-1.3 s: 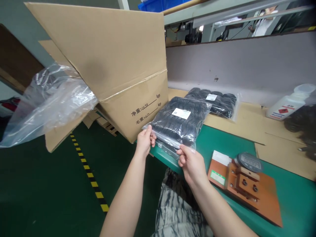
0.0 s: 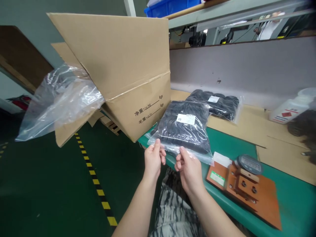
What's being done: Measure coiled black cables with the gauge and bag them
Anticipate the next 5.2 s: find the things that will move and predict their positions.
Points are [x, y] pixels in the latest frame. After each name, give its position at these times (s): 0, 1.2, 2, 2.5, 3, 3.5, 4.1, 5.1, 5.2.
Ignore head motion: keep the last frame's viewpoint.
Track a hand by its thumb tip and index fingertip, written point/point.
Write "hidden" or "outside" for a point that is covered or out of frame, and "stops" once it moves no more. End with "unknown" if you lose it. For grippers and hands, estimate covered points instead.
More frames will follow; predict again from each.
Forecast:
left hand: [160, 138]/[164, 148] [153, 140]/[155, 148] [156, 139]/[156, 148] [161, 141]/[162, 150] [167, 142]/[166, 151] [172, 143]/[171, 155] [162, 140]/[166, 150] [179, 146]/[173, 157] [179, 146]/[173, 157]
right hand: [182, 147]/[181, 158] [178, 148]/[176, 159] [177, 149]/[176, 160] [177, 149]/[174, 160] [178, 148]/[173, 160] [178, 148]/[174, 161] [180, 149]/[175, 161] [182, 149]/[179, 161] [182, 149]/[179, 161]

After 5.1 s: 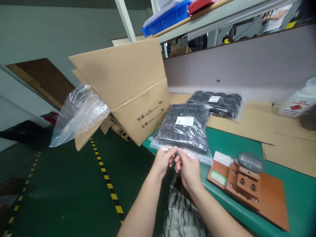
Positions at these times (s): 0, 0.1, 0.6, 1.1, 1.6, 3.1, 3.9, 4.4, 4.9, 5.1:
left hand: [177, 146]/[173, 157] [177, 146]/[173, 157] [177, 146]/[173, 155] [176, 144]/[173, 152] [174, 144]/[172, 152] [164, 142]/[165, 150] [151, 139]/[153, 147] [154, 139]/[155, 146] [158, 140]/[160, 148] [162, 142]/[162, 149]
right hand: [179, 149]/[177, 160] [179, 148]/[177, 160] [191, 149]/[188, 158] [197, 151]/[194, 163] [195, 154]/[194, 163] [182, 151]/[184, 160] stops

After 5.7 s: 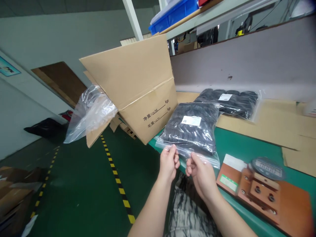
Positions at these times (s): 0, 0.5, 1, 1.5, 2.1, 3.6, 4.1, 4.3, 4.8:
left hand: [176, 144]/[175, 151] [179, 145]/[179, 153] [182, 145]/[183, 156] [185, 145]/[186, 158] [188, 146]/[187, 159] [189, 147]/[185, 160] [189, 147]/[186, 158] [189, 147]/[187, 156] [185, 146]/[184, 153]
right hand: [191, 152]/[190, 163] [191, 152]/[189, 163] [192, 152]/[188, 164] [192, 151]/[188, 165] [193, 150]/[188, 164] [189, 151]/[193, 165] [194, 151]/[195, 164] [197, 152]/[196, 164] [210, 158]/[212, 167]

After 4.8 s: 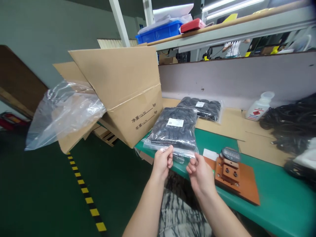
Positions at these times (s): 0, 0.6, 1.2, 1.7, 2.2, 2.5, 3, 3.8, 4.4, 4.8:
clear zip bag of coiled black cables: [174, 130] [171, 132] [173, 131] [174, 132] [173, 130] [172, 133] [168, 142] [171, 154] [197, 121] [195, 94]
left hand: [174, 145]/[173, 151] [169, 148]/[167, 157] [166, 146]/[163, 153] [145, 141]/[144, 148] [145, 138]/[144, 146] [148, 143]/[147, 150] [144, 148]/[146, 149] [158, 153]/[163, 157] [183, 118]/[182, 115] [195, 93]/[190, 92]
right hand: [194, 152]/[196, 160] [169, 151]/[171, 159] [169, 148]/[172, 158] [171, 148]/[174, 157] [190, 149]/[190, 161] [191, 157]/[191, 168] [182, 156]/[181, 157] [182, 158]/[179, 157] [217, 114]/[214, 118] [206, 88]/[205, 90]

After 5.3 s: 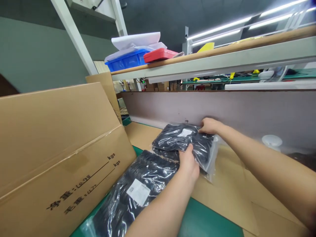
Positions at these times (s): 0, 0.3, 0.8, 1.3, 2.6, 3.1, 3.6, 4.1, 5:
clear zip bag of coiled black cables: [185, 142] [184, 144] [183, 144] [185, 144] [185, 147] [185, 148] [184, 148] [183, 146] [184, 141]
left hand: [191, 144]/[185, 140] [201, 165]/[197, 160] [183, 135]/[180, 128] [187, 132]/[184, 125] [163, 131]/[160, 131] [161, 135]/[160, 137] [165, 128]/[161, 135] [191, 134]/[186, 129] [217, 138]/[205, 130]
right hand: [197, 130]/[199, 128] [199, 136]/[200, 133] [182, 137]/[183, 131] [187, 136]/[188, 131] [178, 127]/[180, 126] [178, 129]/[182, 130] [174, 129]/[178, 132] [193, 126]/[192, 128] [221, 151]/[217, 154]

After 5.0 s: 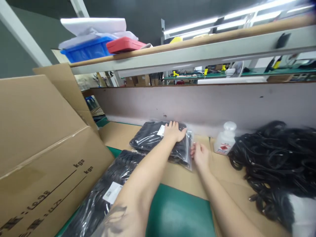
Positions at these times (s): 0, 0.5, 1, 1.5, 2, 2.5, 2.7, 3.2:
clear zip bag of coiled black cables: [162, 138] [168, 142] [169, 142] [168, 145] [171, 143] [169, 143] [164, 143] [164, 142]
left hand: [190, 133]/[181, 126] [185, 131]/[179, 125] [146, 135]/[143, 134] unknown
right hand: [194, 143]/[191, 147] [196, 143]/[195, 143] [191, 142]/[191, 140] [188, 143]/[187, 146] [195, 146]/[195, 148] [192, 145]/[193, 145] stops

